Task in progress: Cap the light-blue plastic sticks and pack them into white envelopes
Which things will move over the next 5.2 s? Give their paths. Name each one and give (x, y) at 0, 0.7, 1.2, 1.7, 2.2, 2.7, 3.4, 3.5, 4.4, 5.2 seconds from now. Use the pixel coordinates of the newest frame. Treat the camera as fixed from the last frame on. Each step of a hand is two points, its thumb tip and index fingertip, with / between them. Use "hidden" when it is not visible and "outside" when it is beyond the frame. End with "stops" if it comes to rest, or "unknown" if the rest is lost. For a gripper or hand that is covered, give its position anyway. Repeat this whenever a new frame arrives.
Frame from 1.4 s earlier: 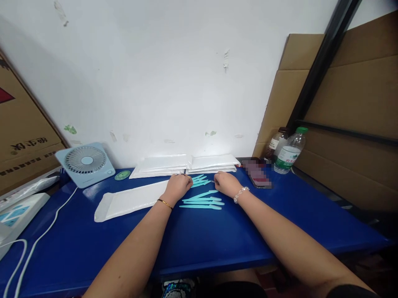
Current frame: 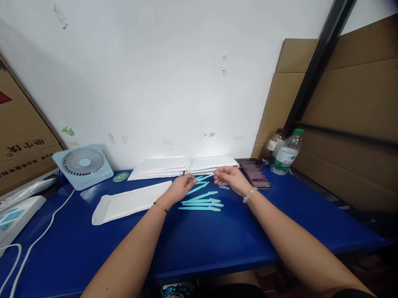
left hand: (197, 180)/(194, 185) (193, 191)/(192, 191) (192, 184)/(191, 189) (193, 185)/(192, 190) (189, 187)/(189, 183) (188, 184)/(188, 186) (190, 183)/(190, 185) (190, 183)/(190, 185) (188, 185)/(188, 185) (191, 182)/(190, 185)
right hand: (216, 173)/(214, 174) (226, 188)/(224, 189) (219, 182)/(217, 184) (217, 184)/(213, 185) (227, 181)/(225, 181) (218, 182)/(218, 184) (218, 181)/(216, 183) (217, 182)/(216, 183) (222, 184)/(222, 185) (216, 182)/(213, 184)

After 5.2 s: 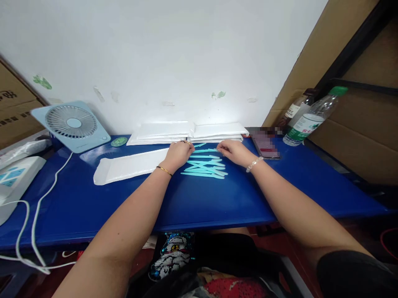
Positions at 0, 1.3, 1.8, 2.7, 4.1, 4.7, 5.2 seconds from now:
white envelope: (132, 166) (132, 166) (132, 166) (132, 166) (182, 145) (178, 147) (171, 158)
bunch of light-blue plastic sticks: (205, 167) (205, 167) (205, 167) (206, 163) (233, 131) (220, 161) (218, 154)
left hand: (193, 149)/(192, 152) (194, 147)/(194, 152) (195, 148)/(194, 152) (202, 168)/(200, 164) (169, 136)/(144, 112) (188, 163)/(205, 152) (194, 163)/(200, 147)
right hand: (220, 150)/(217, 152) (225, 137)/(226, 134) (223, 138)/(225, 141) (212, 167)/(209, 164) (221, 140)/(228, 139) (229, 171)/(228, 171) (232, 156)/(229, 157)

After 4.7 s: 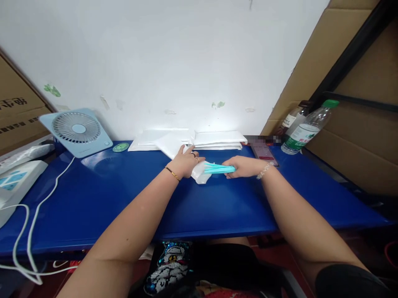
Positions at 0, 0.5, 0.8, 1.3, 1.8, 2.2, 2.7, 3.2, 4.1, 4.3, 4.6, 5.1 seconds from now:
white envelope: (179, 154) (172, 165) (178, 158) (182, 144) (210, 140) (210, 144) (223, 130) (222, 134) stops
white envelope: (162, 136) (162, 136) (162, 136) (162, 136) (162, 136) (162, 136) (162, 136) (161, 137) (168, 141) (168, 138) (141, 122) (157, 128)
bunch of light-blue plastic sticks: (220, 169) (218, 161) (212, 148) hidden hidden hidden hidden hidden hidden hidden hidden hidden
bunch of light-blue plastic sticks: hidden hidden hidden hidden hidden hidden hidden hidden hidden (207, 166) (199, 166) (193, 172)
left hand: (189, 169)/(205, 159) (194, 170)/(201, 155) (200, 164)/(203, 142) (190, 147)/(188, 127) (212, 158)/(209, 162) (210, 154)/(211, 152) (174, 142)/(170, 139) (164, 142)/(164, 145) (168, 126)/(166, 123) (167, 124)/(165, 118) (144, 108)/(148, 105) (173, 135)/(162, 112)
right hand: (229, 179)/(228, 178) (231, 164)/(229, 164) (219, 142)/(212, 141) (194, 132)/(187, 122) (209, 126)/(206, 119) (209, 144)/(208, 140) (243, 125)/(245, 126) (185, 144)/(182, 137) (206, 172)/(205, 147) (202, 180)/(200, 150) (201, 175)/(196, 161) (205, 179)/(197, 166)

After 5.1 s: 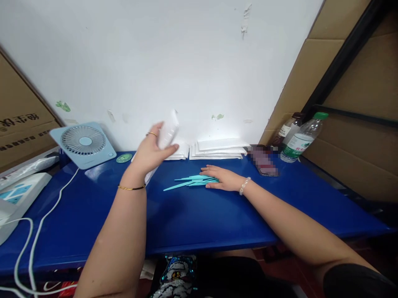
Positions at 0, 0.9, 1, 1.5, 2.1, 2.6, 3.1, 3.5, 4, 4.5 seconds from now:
white envelope: (163, 141) (153, 177) stops
bunch of light-blue plastic sticks: (196, 181) (215, 194) stops
light-blue plastic stick: hidden (211, 177) (211, 175) (206, 169) (207, 170) (207, 170) hidden hidden hidden hidden
left hand: (178, 147)/(168, 126) (204, 178)/(204, 179) (202, 175)/(202, 177) (200, 169)/(201, 167) (200, 168)/(199, 170) (198, 170)/(199, 169) (200, 165)/(199, 169) (195, 169)/(196, 165) (206, 171)/(205, 174) (199, 166)/(198, 168)
right hand: (208, 188)/(200, 175) (221, 178)/(221, 177) (222, 176)/(222, 175) (227, 184)/(227, 182) (229, 173)/(231, 171) (219, 180)/(221, 180) (227, 168)/(228, 170) (215, 181)/(216, 180) (218, 171)/(220, 171) (230, 168)/(231, 170)

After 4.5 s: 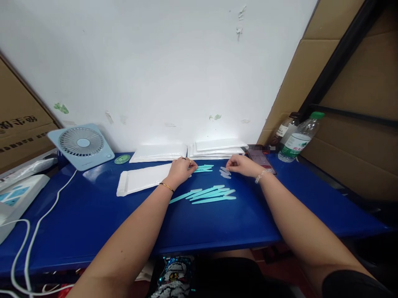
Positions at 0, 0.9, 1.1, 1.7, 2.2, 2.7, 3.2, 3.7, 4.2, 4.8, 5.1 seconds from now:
bunch of light-blue plastic sticks: (208, 195) (208, 195) (208, 195) (208, 195) (208, 195) (208, 195) (208, 195) (208, 195) (208, 195) (206, 178) (206, 182)
left hand: (196, 166)/(196, 168) (196, 166)/(194, 171) (199, 166)/(198, 165) (196, 171)/(195, 165) (208, 182)/(206, 181) (198, 168)/(198, 170) (207, 178)/(205, 179) (206, 188)/(203, 184) (197, 167)/(197, 168) (205, 182)/(206, 176) (211, 180)/(210, 178)
right hand: (227, 169)/(229, 170) (214, 169)/(217, 170) (218, 166)/(221, 168) (224, 166)/(225, 168) (216, 184)/(218, 183) (226, 171)/(228, 172) (220, 190)/(222, 189) (219, 189)/(220, 186) (223, 168)/(226, 168) (226, 194)/(227, 191) (222, 186)/(224, 184)

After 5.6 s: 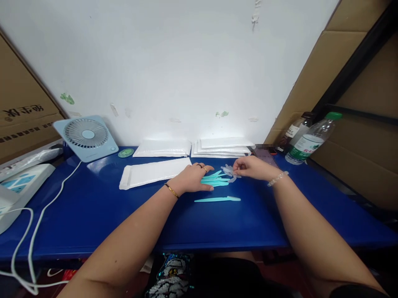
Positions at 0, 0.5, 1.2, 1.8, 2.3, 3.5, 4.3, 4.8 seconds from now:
bunch of light-blue plastic sticks: (215, 179) (207, 189) stops
light-blue plastic stick: (218, 199) (207, 192) hidden hidden hidden hidden hidden hidden
left hand: (212, 188)/(214, 171) (213, 177)/(211, 180) (203, 167)/(203, 172) (204, 167)/(202, 172) (206, 168)/(205, 173) (203, 174)/(201, 178) (207, 181)/(205, 178) (205, 175)/(202, 179)
right hand: (234, 175)/(236, 174) (229, 192)/(230, 191) (231, 168)/(232, 169) (233, 176)/(233, 175) (227, 169)/(226, 169) (229, 173)/(231, 174) (240, 184)/(242, 183) (231, 175)/(227, 176)

